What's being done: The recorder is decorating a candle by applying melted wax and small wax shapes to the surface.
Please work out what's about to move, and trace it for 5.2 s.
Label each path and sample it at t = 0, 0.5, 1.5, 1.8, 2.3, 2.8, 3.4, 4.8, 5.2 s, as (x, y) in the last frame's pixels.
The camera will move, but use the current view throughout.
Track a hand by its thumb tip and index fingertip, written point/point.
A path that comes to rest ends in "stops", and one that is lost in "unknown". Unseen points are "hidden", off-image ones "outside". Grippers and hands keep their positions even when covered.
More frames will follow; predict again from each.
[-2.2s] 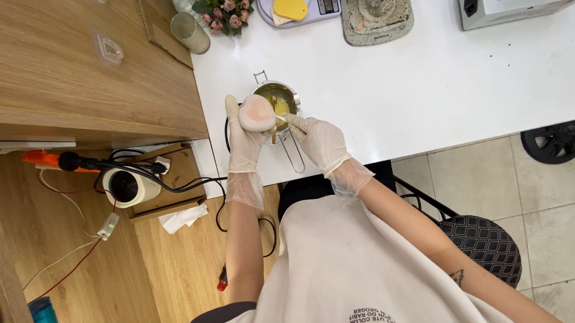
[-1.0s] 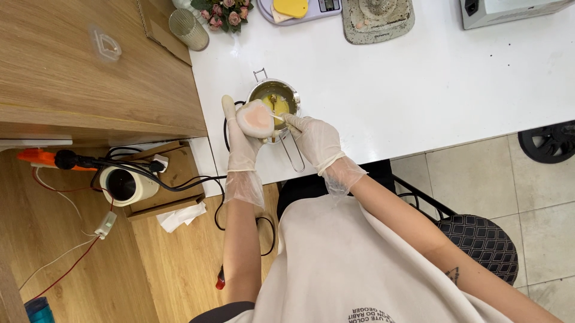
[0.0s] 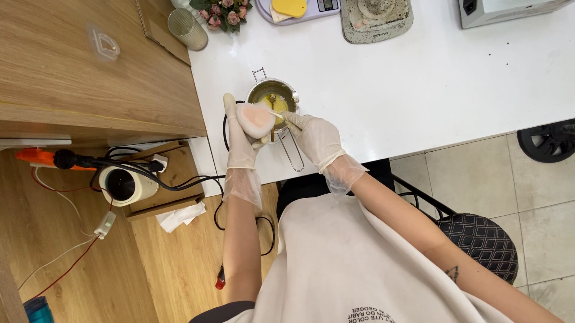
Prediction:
white silicone mold with pink wax heart: (255, 119) (258, 121) (259, 123) (263, 123) (268, 125) (272, 124) (252, 128) (265, 117) (247, 138)
small craft knife with yellow handle: (281, 118) (283, 120) (283, 121) (288, 114) (286, 118) (287, 116) (302, 122) (289, 121) (302, 111)
left hand: (223, 96)/(263, 108) (229, 95)/(265, 113) (229, 97)/(265, 114) (234, 97)/(266, 112) (243, 94)/(269, 112) (249, 95)/(272, 114) (222, 108)/(257, 109) (237, 108)/(250, 111) (221, 129)/(241, 120)
right hand: (290, 125)/(285, 115) (291, 126)/(286, 116) (289, 126)/(284, 116) (294, 122)/(288, 111) (289, 122)/(285, 110) (290, 122)/(288, 113) (302, 123)/(303, 123) (291, 125)/(290, 118) (298, 112)/(302, 102)

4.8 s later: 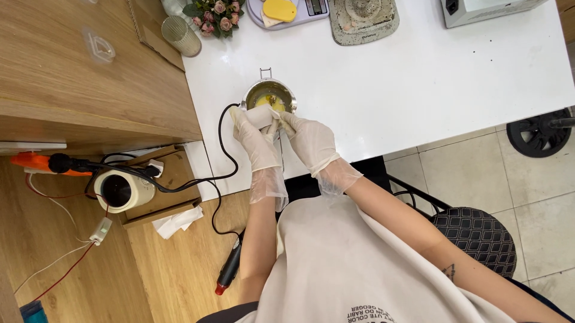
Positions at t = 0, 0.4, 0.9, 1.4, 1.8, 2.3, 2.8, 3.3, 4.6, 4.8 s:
white silicone mold with pink wax heart: (260, 117) (242, 137) (238, 181) (256, 154) (351, 128) (363, 104) (401, 78) outside outside outside
small craft knife with yellow handle: (283, 119) (295, 109) (288, 100) (324, 103) (388, 96) (382, 88) (423, 63) outside outside outside
left hand: (231, 108)/(244, 111) (217, 128)/(236, 120) (215, 174)/(236, 165) (230, 145)/(256, 137) (334, 113)/(350, 120) (346, 84)/(358, 96) (381, 70)/(384, 87) (375, 111)/(371, 122) (428, 55)/(414, 74) (432, 30)/(417, 43)
right hand: (285, 123)/(284, 116) (291, 111)/(295, 101) (285, 106)/(287, 97) (318, 106)/(320, 102) (385, 98)/(372, 96) (381, 87)/(372, 94) (417, 63)/(405, 73) outside outside outside

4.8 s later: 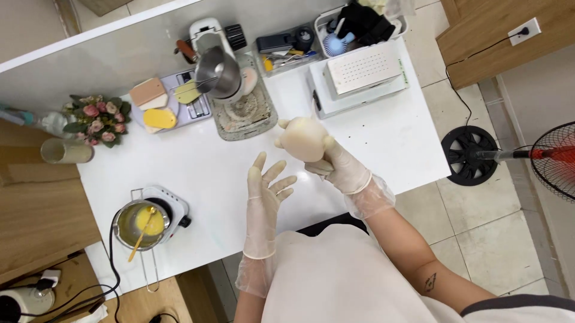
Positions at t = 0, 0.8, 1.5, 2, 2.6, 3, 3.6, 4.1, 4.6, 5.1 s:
white silicone mold with yellow wax square: (304, 139) (127, 227) (127, 232) (131, 230) (134, 230) (138, 231) (143, 229) (150, 228) (143, 231) (136, 231)
small craft knife with yellow handle: (316, 122) (152, 212) (121, 239) (132, 234) (141, 229) (148, 224) (155, 229) (158, 222) (147, 227) (152, 219)
left hand: (251, 172)/(266, 157) (82, 232)/(125, 200) (141, 238)/(118, 213) (146, 234)/(122, 215) (146, 235)/(124, 216) (152, 237)/(129, 216) (157, 236)/(130, 212) (162, 237)/(143, 214) (155, 240)/(142, 218) (147, 249)/(138, 213)
right hand: (333, 134)/(287, 124) (151, 219)/(149, 202) (128, 246)/(119, 229) (137, 241)/(132, 225) (145, 235)/(141, 221) (149, 231)/(151, 218) (153, 234)/(160, 223) (156, 228)/(161, 217) (147, 235)/(150, 221) (154, 227)/(158, 215)

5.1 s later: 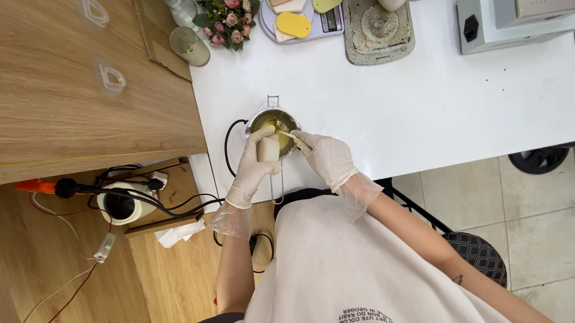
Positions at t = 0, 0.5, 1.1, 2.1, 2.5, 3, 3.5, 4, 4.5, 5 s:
white silicone mold with yellow wax square: (268, 149) (263, 146) (275, 155) (256, 164) (276, 166) (268, 162) (264, 151) (267, 152) (272, 156) (273, 157)
small craft knife with yellow handle: (291, 136) (288, 142) (285, 141) (289, 136) (284, 141) (290, 138) (285, 153) stops
left hand: (279, 168)/(273, 130) (270, 142)/(262, 128) (286, 160)/(276, 128) (234, 147)/(274, 133) (291, 170)/(269, 133) (287, 171)/(261, 137) (285, 161)/(254, 127) (287, 158)/(267, 133) (290, 161)/(272, 138) (289, 165)/(273, 139)
right hand: (296, 143)/(294, 134) (292, 148)/(289, 138) (285, 145)/(286, 137) (293, 142)/(294, 137) (288, 146)/(287, 136) (292, 145)/(294, 137) (293, 158)/(284, 143) (296, 159)/(286, 140) (296, 158)/(289, 140) (293, 156)/(289, 142)

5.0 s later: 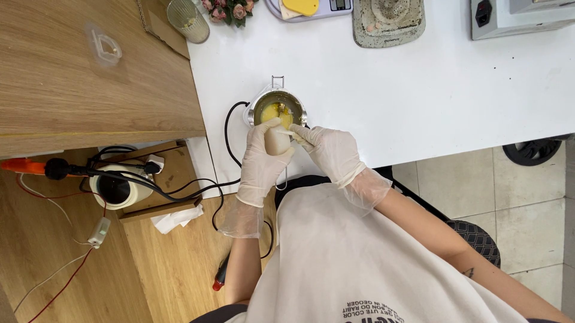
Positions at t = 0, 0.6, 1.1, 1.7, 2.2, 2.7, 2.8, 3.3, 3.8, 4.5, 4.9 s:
white silicone mold with yellow wax square: (277, 141) (278, 133) (281, 137) (274, 133) (275, 134) (276, 136) (277, 136) (276, 133) (273, 129) (272, 133) (278, 131)
left hand: (292, 149)/(277, 122) (294, 141)/(274, 113) (295, 146)/(280, 118) (292, 137)/(277, 120) (294, 144)/(276, 117) (294, 149)/(278, 119) (294, 150)/(278, 119) (293, 139)/(278, 119) (291, 139)/(271, 115) (291, 145)/(262, 105) (293, 139)/(268, 104)

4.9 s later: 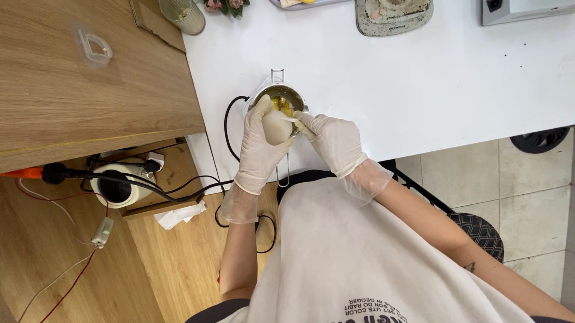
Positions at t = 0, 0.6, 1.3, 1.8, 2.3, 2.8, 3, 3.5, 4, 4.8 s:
left hand: (292, 135)/(266, 100) (291, 136)/(269, 101) (295, 137)/(270, 98) (292, 136)/(273, 102) (292, 140)/(276, 104) (289, 136)/(273, 102) (289, 137)/(274, 102) (289, 141)/(276, 103) (288, 138)/(275, 102) (296, 146)/(271, 102)
right hand: (297, 128)/(297, 114) (298, 129)/(298, 118) (304, 126)/(303, 114) (303, 129)/(298, 115) (300, 123)/(297, 112) (301, 131)/(302, 120) (301, 129)/(302, 120) (301, 120)/(303, 112) (295, 120)/(295, 114) (296, 116)/(298, 107)

